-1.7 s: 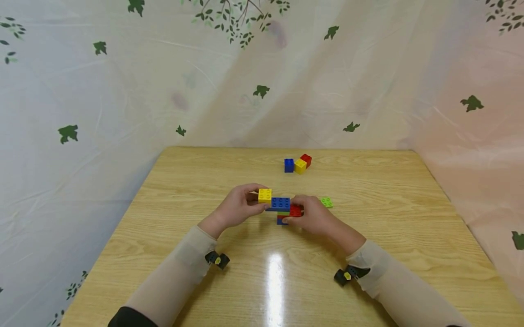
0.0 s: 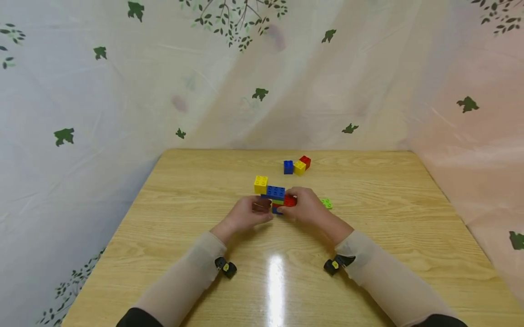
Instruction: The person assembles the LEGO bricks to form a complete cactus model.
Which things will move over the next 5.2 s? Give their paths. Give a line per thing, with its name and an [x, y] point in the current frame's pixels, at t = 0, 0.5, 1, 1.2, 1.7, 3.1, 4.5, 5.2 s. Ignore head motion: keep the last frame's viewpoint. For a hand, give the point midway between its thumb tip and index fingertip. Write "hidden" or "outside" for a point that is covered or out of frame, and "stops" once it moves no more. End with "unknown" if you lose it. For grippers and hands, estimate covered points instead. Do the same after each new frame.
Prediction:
lime green flat LEGO piece: [326, 203] [326, 203] [326, 203] [326, 203] hidden [325, 204] [291, 204] [278, 208]
right hand: [281, 202] [278, 200] [272, 203] [272, 204] [294, 203] [326, 204] [292, 205] [280, 209]

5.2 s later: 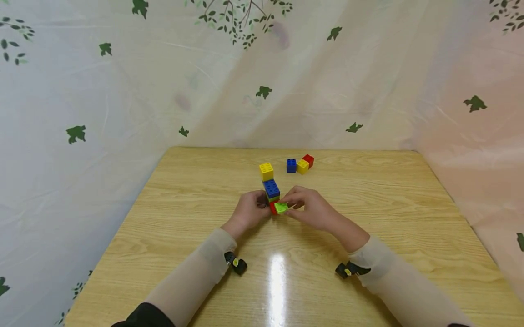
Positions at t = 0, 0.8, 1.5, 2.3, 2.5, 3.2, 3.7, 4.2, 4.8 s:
right hand: [283, 208] [280, 211] [280, 210] [280, 211] [280, 211] [289, 203] [303, 185] [311, 169] [312, 160]

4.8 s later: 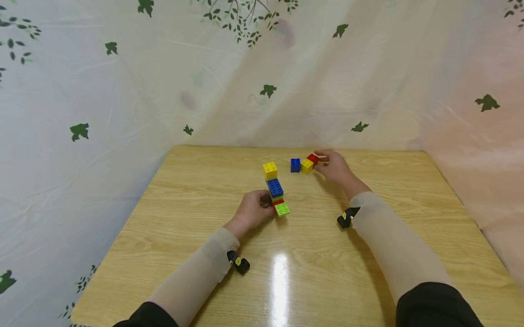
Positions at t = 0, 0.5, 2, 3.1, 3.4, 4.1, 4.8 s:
red square LEGO brick: [313, 159] [312, 164] [317, 175] [301, 193] [297, 198] [290, 206] [285, 210]
right hand: [316, 160] [312, 164] [319, 174] [303, 192] [299, 196] [291, 206] [285, 209]

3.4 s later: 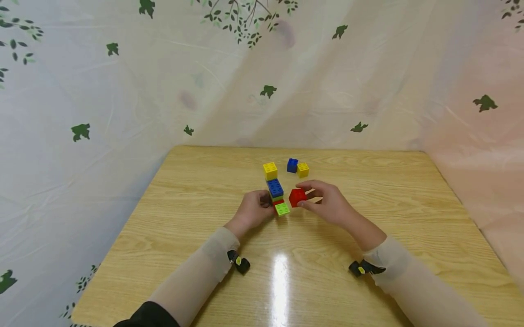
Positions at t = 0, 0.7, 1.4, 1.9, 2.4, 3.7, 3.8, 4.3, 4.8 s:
red square LEGO brick: [297, 197] [290, 206] [285, 209] stops
right hand: [298, 196] [291, 205] [285, 208] [285, 208] [285, 209] [306, 187] [307, 185] [311, 172] [308, 167]

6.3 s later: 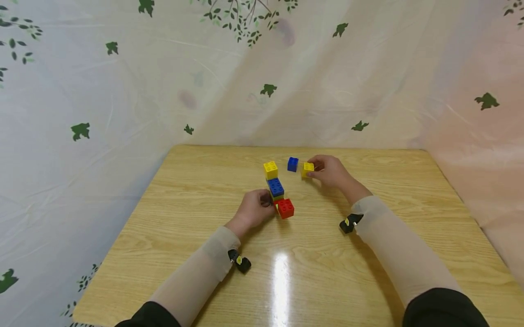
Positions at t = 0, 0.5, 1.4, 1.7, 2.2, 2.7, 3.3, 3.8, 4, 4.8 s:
yellow square LEGO brick: [308, 170] [305, 171] [287, 177] [282, 181] [276, 182] stops
right hand: [309, 169] [304, 170] [288, 178] [282, 180] [277, 181] [275, 181] [277, 181] [287, 177] [293, 171] [295, 162]

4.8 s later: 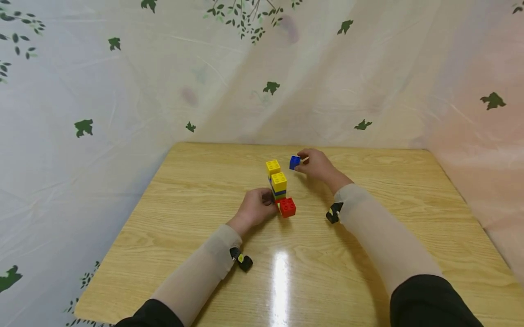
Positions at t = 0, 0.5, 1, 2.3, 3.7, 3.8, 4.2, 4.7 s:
blue square LEGO brick: [295, 163] [295, 162] [296, 162] [294, 156] [280, 170] stops
right hand: [297, 161] [296, 162] [296, 162] [294, 155] [281, 169] stops

